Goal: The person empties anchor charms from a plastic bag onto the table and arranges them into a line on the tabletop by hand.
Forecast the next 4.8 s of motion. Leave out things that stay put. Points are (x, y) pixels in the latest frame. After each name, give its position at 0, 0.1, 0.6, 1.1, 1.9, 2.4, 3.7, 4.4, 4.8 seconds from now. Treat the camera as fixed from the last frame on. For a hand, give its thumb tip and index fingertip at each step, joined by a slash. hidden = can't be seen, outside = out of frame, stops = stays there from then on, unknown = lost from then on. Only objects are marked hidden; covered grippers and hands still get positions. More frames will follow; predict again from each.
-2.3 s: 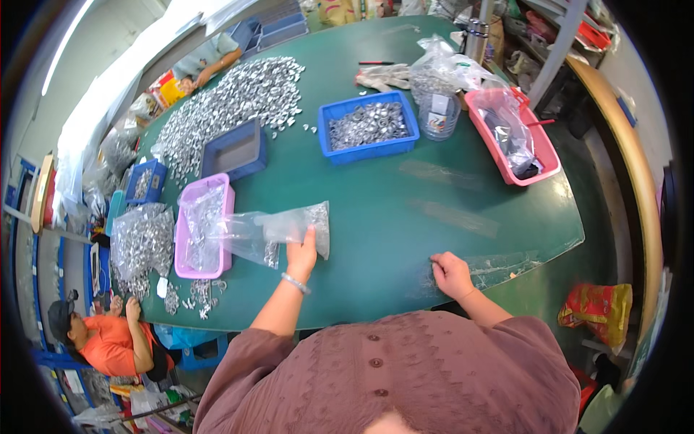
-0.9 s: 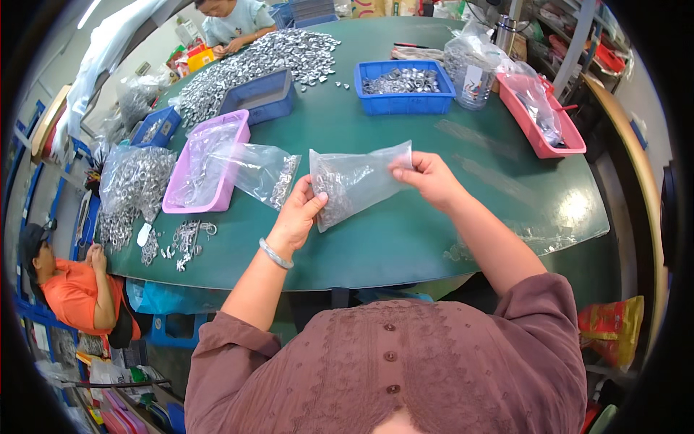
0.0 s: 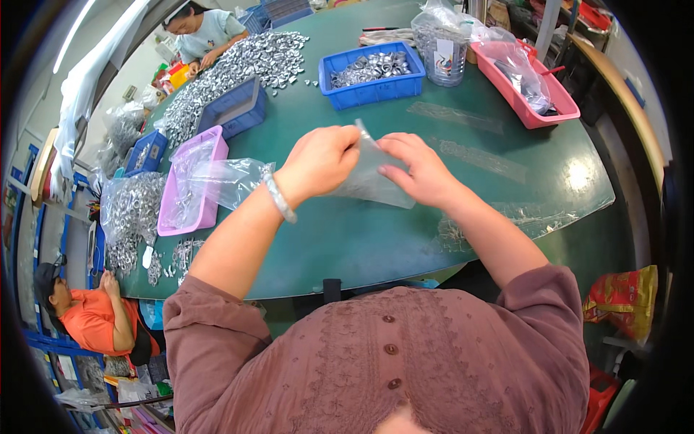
clear plastic bag: (369, 174) (369, 167) (353, 155) (326, 148) (241, 143) (254, 133) stops
pile of silver anchor charms: (366, 187) (374, 185) (381, 184) (367, 194) (367, 194) (363, 189) (369, 187) (381, 183) (382, 184)
left hand: (357, 146)/(350, 144) (369, 134)/(360, 130) (338, 130)/(326, 130) (315, 105)/(304, 104) (208, 136)/(201, 133) (272, 153)/(269, 145) (350, 209)/(345, 194) (341, 240)/(344, 230) (342, 235)/(341, 226)
right hand: (385, 161)/(380, 139) (382, 147)/(379, 147) (372, 131)/(366, 132) (368, 120)/(362, 122) (417, 153)/(411, 146) (386, 189)/(373, 173) (387, 199)/(375, 194) (386, 223)/(384, 221) (363, 237)/(365, 229)

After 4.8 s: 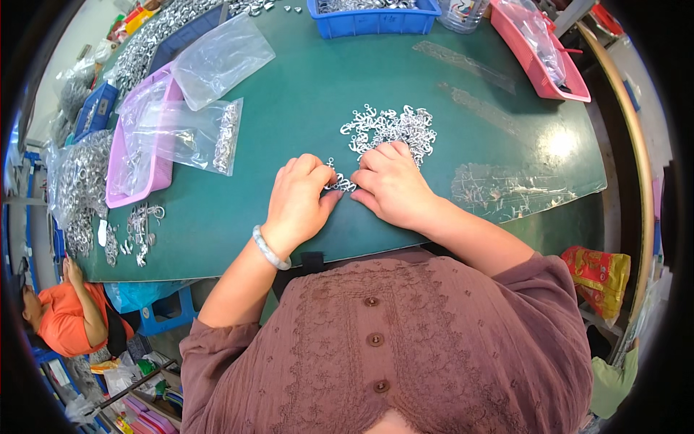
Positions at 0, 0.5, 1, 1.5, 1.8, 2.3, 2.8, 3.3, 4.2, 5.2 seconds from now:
silver anchor charm: (346, 184) (351, 189) (356, 185) (360, 176) (361, 177) (363, 180) (363, 181) (368, 174) (361, 181) (364, 98)
left hand: (334, 189)/(333, 178) (335, 193)/(335, 180) (350, 186)/(343, 184) (353, 177)/(351, 179) (354, 179)/(350, 178) (359, 190)/(354, 187) (358, 192)/(354, 188) (346, 186)/(343, 180) (360, 186)/(356, 178) (318, 170)/(318, 163)
right hand: (359, 192)/(362, 183) (370, 183)/(367, 175) (364, 187)/(366, 179) (369, 168)/(364, 160) (372, 170)/(366, 160) (371, 170)/(363, 155) (373, 170)/(366, 153) (375, 166)/(366, 153) (368, 175)/(365, 177) (371, 93)/(370, 94)

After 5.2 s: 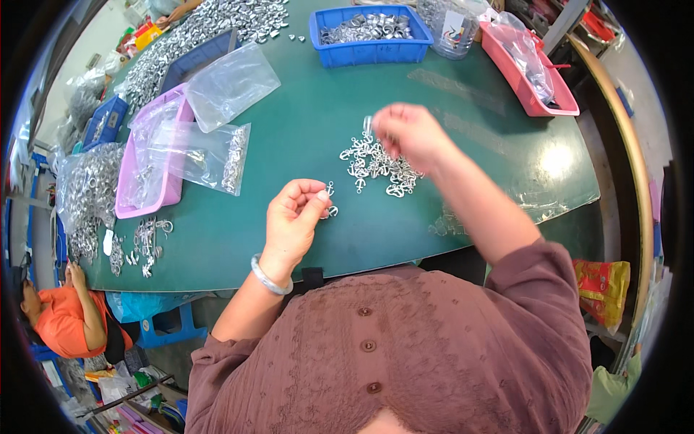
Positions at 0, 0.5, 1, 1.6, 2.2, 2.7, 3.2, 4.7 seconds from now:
silver anchor charm: (330, 189) (330, 189) (333, 189) (336, 190) (343, 181) (338, 193) (338, 196) (321, 234)
silver anchor charm: hidden hidden (341, 188) (323, 199) (318, 202) (334, 195) (336, 204) (320, 237)
left hand: (324, 190)/(324, 184) (308, 192)/(307, 185) (337, 192)/(343, 193) (319, 200)/(324, 205) (310, 200)/(312, 203) (329, 195)/(330, 188) (328, 193)/(333, 194) (314, 199)/(332, 211)
right hand: (373, 121)/(373, 122) (368, 95)/(360, 82) (346, 181)/(336, 153) (345, 183)/(339, 179) (353, 179)/(351, 177) (347, 190)/(347, 180) (345, 197)/(345, 184) (348, 204)/(348, 202)

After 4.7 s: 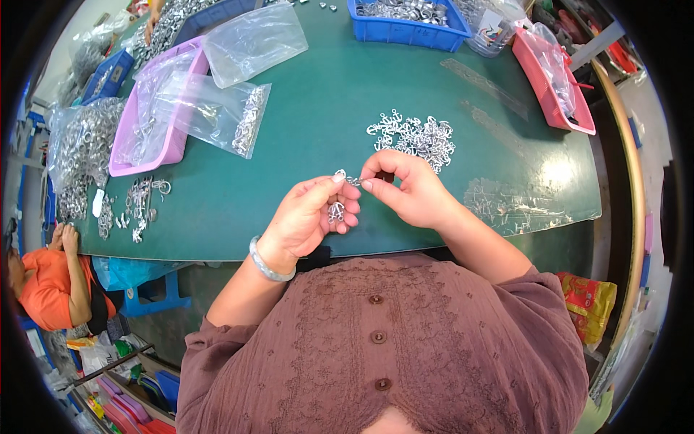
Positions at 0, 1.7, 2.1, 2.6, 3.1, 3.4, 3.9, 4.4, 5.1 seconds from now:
silver anchor charm: (336, 210) (310, 202) (314, 203) (318, 201) (323, 199) (318, 200) (316, 194) (325, 199) (307, 203)
silver anchor charm: (336, 214) (310, 205) (311, 206) (316, 204) (321, 202) (316, 203) (314, 197) (323, 200) (312, 202)
silver anchor charm: hidden (345, 180) (342, 180) (346, 179) (324, 182) (320, 183) (321, 174) (335, 175) (318, 189)
silver anchor charm: hidden hidden hidden hidden (341, 174) (344, 178) (341, 180) (340, 178) (322, 175)
left hand: (334, 172)/(351, 187) (312, 171)/(318, 176) (313, 178)/(322, 174) (343, 185)/(347, 173) (311, 178)/(329, 166) (306, 179)/(325, 167) (311, 172)/(323, 159) (324, 172)/(334, 164) (313, 169)/(315, 173)
right hand: (369, 182)/(369, 179) (359, 180)/(358, 175) (357, 182)/(358, 177) (361, 185)/(357, 177) (352, 173)/(346, 161) (349, 177)/(349, 171) (346, 174)/(344, 171) (346, 179)/(343, 184) (356, 175)/(354, 164)

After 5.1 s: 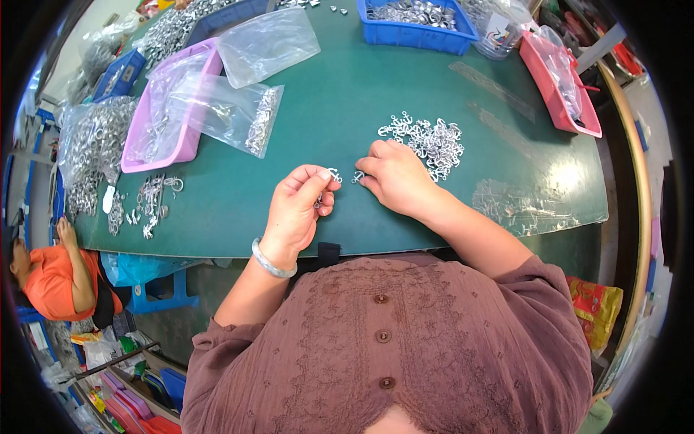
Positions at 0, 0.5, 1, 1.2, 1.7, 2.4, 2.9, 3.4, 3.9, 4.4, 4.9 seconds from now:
silver anchor charm: (319, 202) (317, 199) (305, 190) (301, 186) (290, 178) stops
silver anchor charm: (324, 201) (316, 202) (301, 197) (295, 196) (283, 192) stops
silver anchor charm: (330, 188) (319, 197) (309, 195) (306, 194) (297, 192) stops
silver anchor charm: (334, 175) (330, 177) (336, 193) (335, 191) (335, 191) (335, 191) (335, 191) (309, 196) (260, 208) stops
silver anchor charm: (358, 177) (360, 177) (358, 184) (361, 187) (360, 184) (358, 187) (359, 189) (351, 199) (349, 197) (352, 198) (383, 181)
left hand: (325, 169)/(327, 173) (321, 169)/(326, 173) (330, 186)/(330, 183) (320, 187)/(322, 176) (263, 183)/(270, 169) (274, 202)/(272, 195) (332, 198)/(329, 177) (309, 197)/(306, 194) (255, 201)/(255, 194) (349, 199)/(353, 186) (383, 184)/(382, 182)
right hand: (367, 175)/(365, 165) (367, 174)/(364, 166) (368, 181)/(366, 181) (371, 181)/(363, 180) (370, 178)/(368, 173) (362, 183)/(360, 177) (358, 177)/(356, 174) (362, 194)/(361, 191) (392, 124)/(388, 121) (407, 165)/(407, 167) (394, 174)/(393, 180)

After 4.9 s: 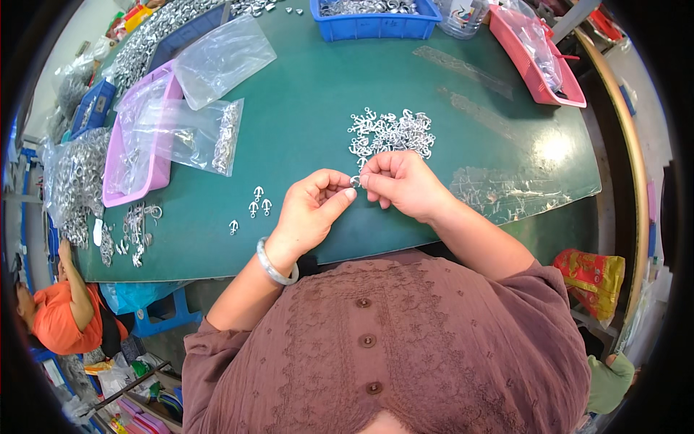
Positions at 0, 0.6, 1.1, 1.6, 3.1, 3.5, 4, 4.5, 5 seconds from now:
silver anchor charm: (355, 182) (348, 186) (341, 187) (349, 185) (312, 200) hidden hidden hidden hidden
silver anchor charm: hidden hidden (362, 178) (353, 183) (336, 194) (333, 193) (330, 196) (317, 206) hidden
silver anchor charm: hidden hidden hidden hidden (343, 172) (343, 172) (347, 171) (346, 171) (330, 182)
left hand: (351, 188)/(350, 186) (341, 181)/(343, 183) (340, 186)/(336, 186) (341, 178)/(345, 174) (307, 183)/(314, 181) (326, 194)/(327, 198) (328, 194)/(329, 195) (317, 194)/(321, 185) (324, 184)/(326, 186)
right hand: (362, 175)/(362, 181) (376, 153)/(379, 153) (368, 176)/(366, 173) (361, 182)/(360, 166) (351, 191)/(349, 185) (355, 180)/(352, 174) (356, 166)/(354, 165) (351, 163)/(352, 157) (339, 170)/(336, 173)

